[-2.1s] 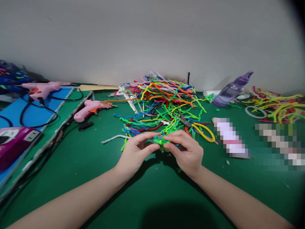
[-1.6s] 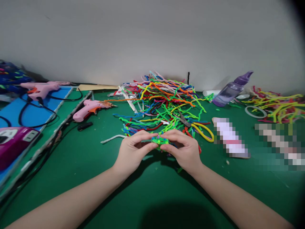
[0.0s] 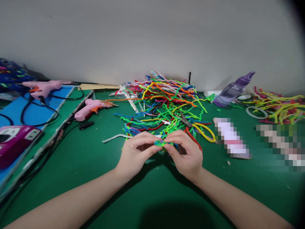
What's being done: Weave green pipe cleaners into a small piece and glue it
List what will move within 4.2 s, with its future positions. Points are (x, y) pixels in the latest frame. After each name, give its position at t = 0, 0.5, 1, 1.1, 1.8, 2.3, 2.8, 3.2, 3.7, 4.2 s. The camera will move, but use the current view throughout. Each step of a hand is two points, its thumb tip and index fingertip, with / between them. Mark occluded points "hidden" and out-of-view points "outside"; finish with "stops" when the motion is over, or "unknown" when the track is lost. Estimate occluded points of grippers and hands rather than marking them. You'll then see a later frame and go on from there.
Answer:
small woven green pipe cleaner piece: (162, 144) (162, 140) (161, 141) (161, 141) (163, 141) (162, 143) (162, 142) (157, 139) stops
left hand: (162, 148)/(164, 143) (158, 142)/(160, 137) (158, 139)/(163, 136) (158, 138)/(162, 135) (161, 145)/(159, 144) (160, 143)/(156, 144) (160, 141)/(158, 138) (157, 138)/(155, 130) (157, 140)/(152, 144) (158, 140)/(150, 145)
right hand: (165, 146)/(163, 143) (162, 146)/(162, 138) (163, 145)/(162, 139) (161, 146)/(161, 139) (166, 139)/(165, 139) (165, 140)/(164, 142) (164, 139)/(166, 137) (160, 145)/(163, 138) (159, 145)/(165, 141) (160, 142)/(162, 138)

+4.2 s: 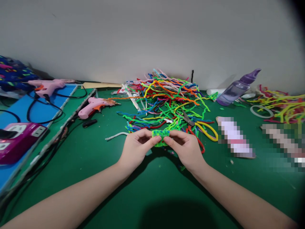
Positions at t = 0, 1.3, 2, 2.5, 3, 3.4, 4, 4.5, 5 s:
left hand: (161, 138)/(152, 142) (161, 142)/(167, 138) (159, 140)/(164, 137) (165, 149)/(160, 121) (162, 141)/(161, 124) (160, 138)/(155, 128) (161, 138)/(160, 138) (157, 132)/(156, 137) (160, 135)/(163, 133)
right hand: (163, 140)/(165, 136) (166, 144)/(168, 140) (166, 144)/(168, 140) (171, 142)/(170, 136) (167, 142)/(170, 126) (164, 142)/(167, 132) (165, 140)/(168, 140) (166, 140)/(171, 126) (168, 137)/(169, 130)

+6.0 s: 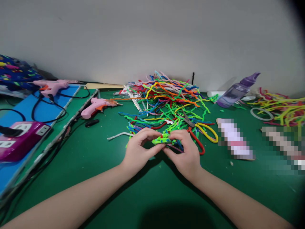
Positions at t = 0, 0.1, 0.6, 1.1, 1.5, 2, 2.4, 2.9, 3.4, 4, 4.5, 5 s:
small woven green pipe cleaner piece: (162, 140) (162, 141) (162, 140) (160, 138) (160, 137) (160, 137) (158, 139) (161, 135) (161, 135) (159, 135) (161, 139) (161, 140)
left hand: (164, 145)/(162, 137) (165, 146)/(161, 138) (164, 145)/(162, 136) (163, 144)/(162, 135) (163, 142)/(162, 132) (164, 143)/(162, 133) (163, 145)/(161, 133) (159, 137)/(164, 127) (161, 140)/(164, 128) (160, 139)/(160, 125) (156, 138)/(156, 128) (158, 138)/(161, 134)
right hand: (164, 146)/(168, 140) (165, 145)/(169, 143) (167, 143)/(164, 141) (168, 143)/(160, 141) (167, 143)/(163, 136) (166, 143)/(161, 140) (165, 143)/(161, 143) (167, 141)/(162, 134) (165, 143)/(161, 141) (162, 151)/(158, 141) (168, 148)/(164, 138) (170, 150)/(162, 144)

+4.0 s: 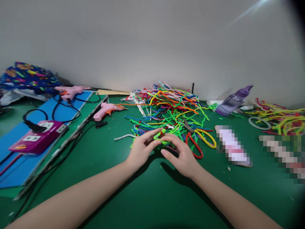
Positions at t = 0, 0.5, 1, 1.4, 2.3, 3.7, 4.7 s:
small woven green pipe cleaner piece: (161, 136) (163, 139) (163, 141) (163, 140) (166, 140) (161, 145) (155, 159)
left hand: (162, 140)/(162, 128) (159, 139)/(158, 130) (160, 139)/(162, 135) (160, 139)/(162, 135) (158, 136)/(164, 135) (164, 141)/(163, 142) (151, 162)/(147, 153)
right hand: (163, 151)/(160, 141) (169, 148)/(165, 139) (170, 149)/(163, 143) (171, 147)/(166, 141) (171, 148)/(172, 139) (166, 147)/(164, 146) (150, 161)/(145, 153)

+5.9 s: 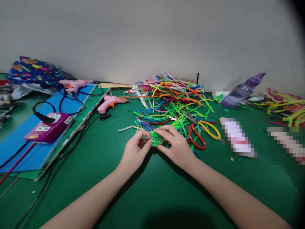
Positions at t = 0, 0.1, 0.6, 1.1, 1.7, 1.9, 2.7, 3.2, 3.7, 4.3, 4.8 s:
small woven green pipe cleaner piece: (157, 138) (157, 138) (160, 140) (161, 137) (166, 132) (169, 153) (183, 141) (183, 145) (210, 138) (188, 128) (190, 126)
left hand: (154, 140)/(151, 138) (153, 134)/(156, 134) (159, 136)/(159, 136) (155, 132)/(158, 130) (155, 134)/(154, 129) (150, 134)/(150, 128) (155, 123)/(155, 121) (160, 119)/(161, 115) (176, 139)/(180, 124) (176, 126)/(175, 128) (172, 109)/(173, 112)
right hand: (159, 144)/(153, 131) (161, 141)/(154, 129) (163, 144)/(159, 132) (163, 142)/(162, 130) (166, 138)/(169, 125) (172, 164)/(166, 148) (185, 150)/(181, 137) (186, 153)/(180, 140) (218, 148)/(199, 131) (188, 134)/(188, 126) (189, 131)/(192, 123)

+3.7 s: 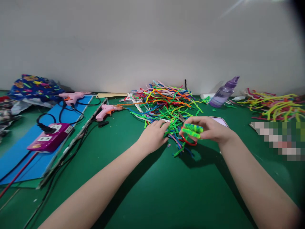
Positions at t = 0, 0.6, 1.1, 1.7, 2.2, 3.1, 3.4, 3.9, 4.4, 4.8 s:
small woven green pipe cleaner piece: (192, 131) (178, 127) (180, 125) (184, 120) (183, 120) (179, 123) stops
pink hot glue gun with orange trigger: (107, 110) (107, 110) (107, 110) (107, 110) (107, 110) (107, 110) (107, 110) (110, 113) (113, 125) (122, 127)
left hand: (168, 138)/(171, 124) (168, 127)/(168, 128) (163, 112)/(164, 115) (158, 116)/(160, 107) (153, 117)/(154, 116) (104, 112)/(97, 117) (109, 115)/(102, 121) (111, 119)/(109, 124) (112, 135)/(115, 136) (121, 141)/(122, 143)
right hand: (197, 138)/(184, 127) (178, 132)/(178, 125) (178, 129)/(181, 123) (184, 122)/(185, 118) (183, 123)/(184, 119) (178, 128)/(181, 120) stops

